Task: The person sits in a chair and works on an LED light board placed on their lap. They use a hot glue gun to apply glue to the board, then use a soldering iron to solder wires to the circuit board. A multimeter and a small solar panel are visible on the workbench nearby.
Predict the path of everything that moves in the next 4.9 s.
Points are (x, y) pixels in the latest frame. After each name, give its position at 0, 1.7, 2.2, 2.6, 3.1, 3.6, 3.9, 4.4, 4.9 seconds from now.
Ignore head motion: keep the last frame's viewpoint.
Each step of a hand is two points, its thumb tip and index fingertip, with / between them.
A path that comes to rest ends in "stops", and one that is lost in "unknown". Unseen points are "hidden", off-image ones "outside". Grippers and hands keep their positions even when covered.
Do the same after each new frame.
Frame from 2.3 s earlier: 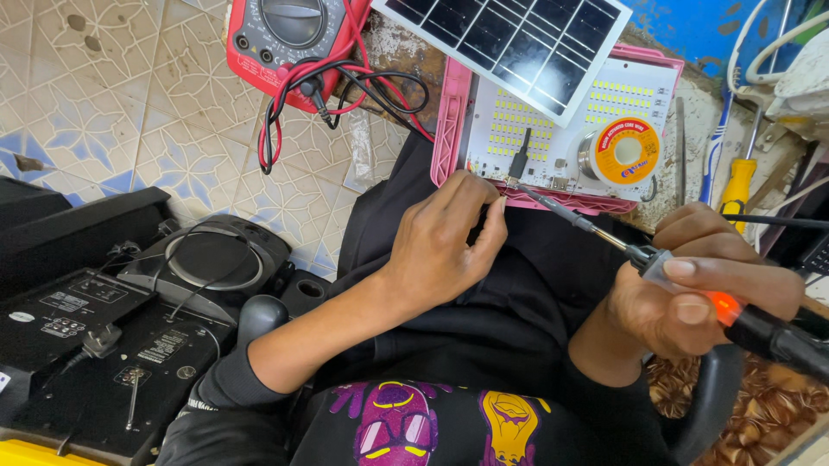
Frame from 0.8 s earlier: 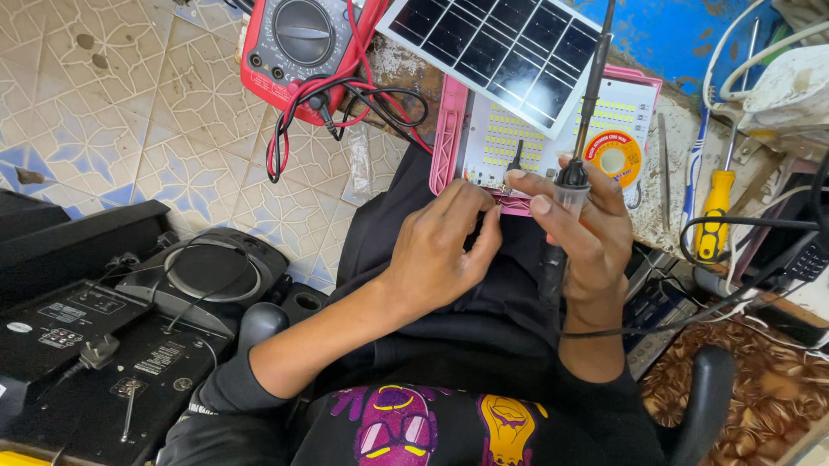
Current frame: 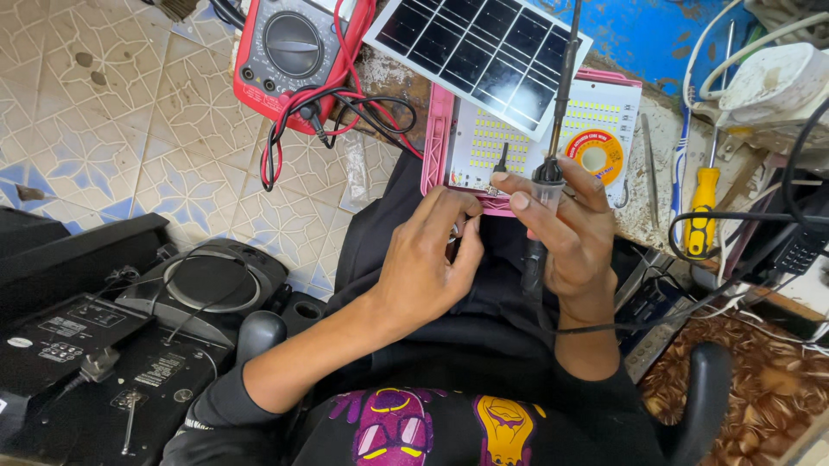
small coil of silver solder wire: (453, 233) (449, 254) (458, 255) (459, 255) (466, 248) (464, 245) (463, 242) stops
left hand: (474, 218)/(480, 214) (473, 247)/(480, 226) (483, 244)/(483, 232) (486, 242)/(485, 234) (497, 239)/(488, 224) (486, 243)/(483, 220) (484, 238)/(486, 213) (482, 235)/(483, 212) (489, 238)/(484, 218)

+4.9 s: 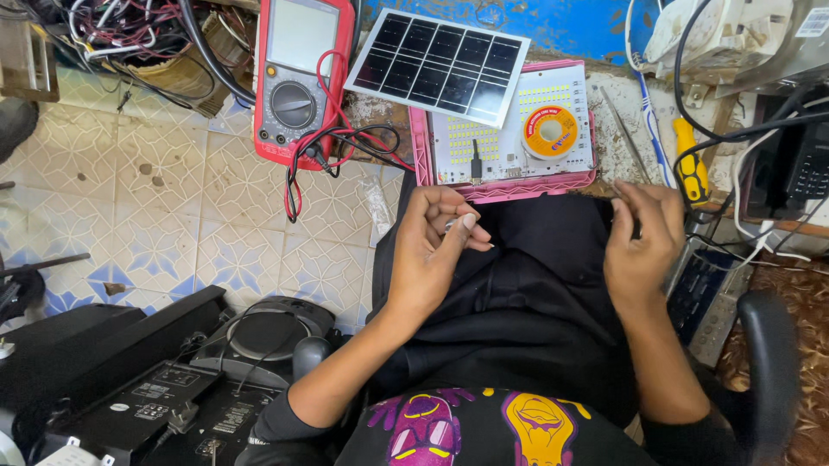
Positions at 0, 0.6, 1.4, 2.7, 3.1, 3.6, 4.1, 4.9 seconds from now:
small coil of silver solder wire: (452, 224) (454, 223) (424, 209) hidden hidden hidden hidden hidden
black USB cable plug: (475, 167) (475, 167) (480, 162) (466, 147) stops
left hand: (468, 217)/(461, 202) (464, 227)/(458, 194) (438, 209)/(429, 173) (421, 172)/(427, 165) (417, 178)/(423, 171) (416, 179)/(421, 173) (419, 181)/(424, 172) (420, 174)/(424, 169)
right hand: (622, 194)/(618, 182) (534, 227)/(535, 197) (476, 189)/(460, 175) (503, 202)/(464, 175) (478, 200)/(463, 183) (473, 178)/(459, 159) (465, 176)/(461, 169) (459, 179)/(452, 174)

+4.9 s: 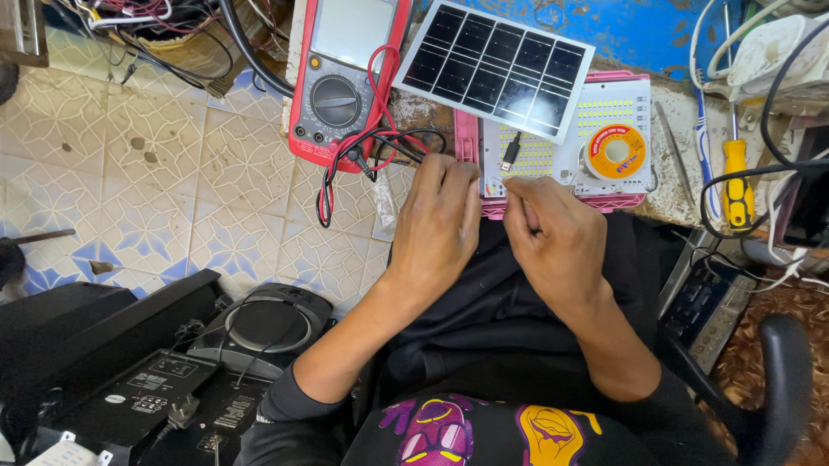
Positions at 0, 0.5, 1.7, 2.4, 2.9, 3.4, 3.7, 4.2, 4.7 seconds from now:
left hand: (472, 181)/(478, 176) (478, 181)/(484, 176) (479, 181)/(484, 176) (480, 182)/(484, 176) (484, 189)/(488, 173) stops

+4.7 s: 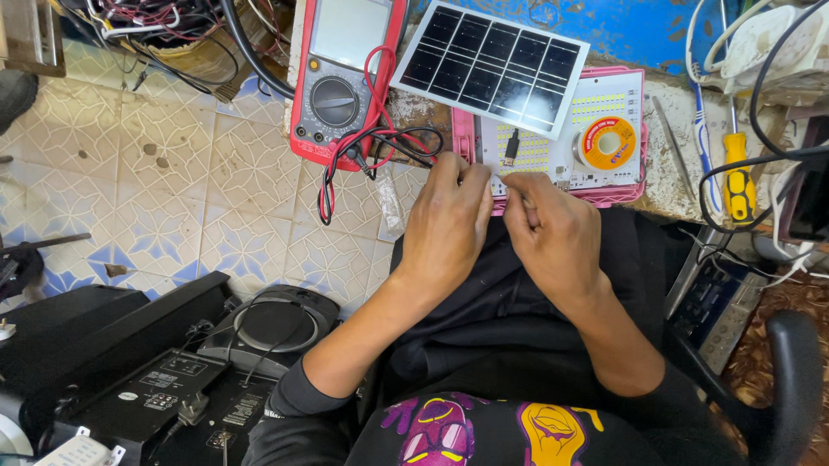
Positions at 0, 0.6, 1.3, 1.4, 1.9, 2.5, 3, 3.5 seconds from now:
left hand: (485, 182)/(483, 180) (485, 183)/(483, 178) (486, 183)/(483, 174) (486, 185)/(484, 174) (484, 183)/(482, 169) (485, 190)/(485, 152) (495, 193)/(488, 147) (499, 185)/(489, 145)
right hand: (514, 189)/(507, 185) (514, 190)/(505, 185) (507, 188)/(499, 182) (506, 191)/(498, 184) (523, 186)/(517, 177) (585, 193)/(590, 191) (678, 170)/(670, 173) (672, 170)/(669, 174)

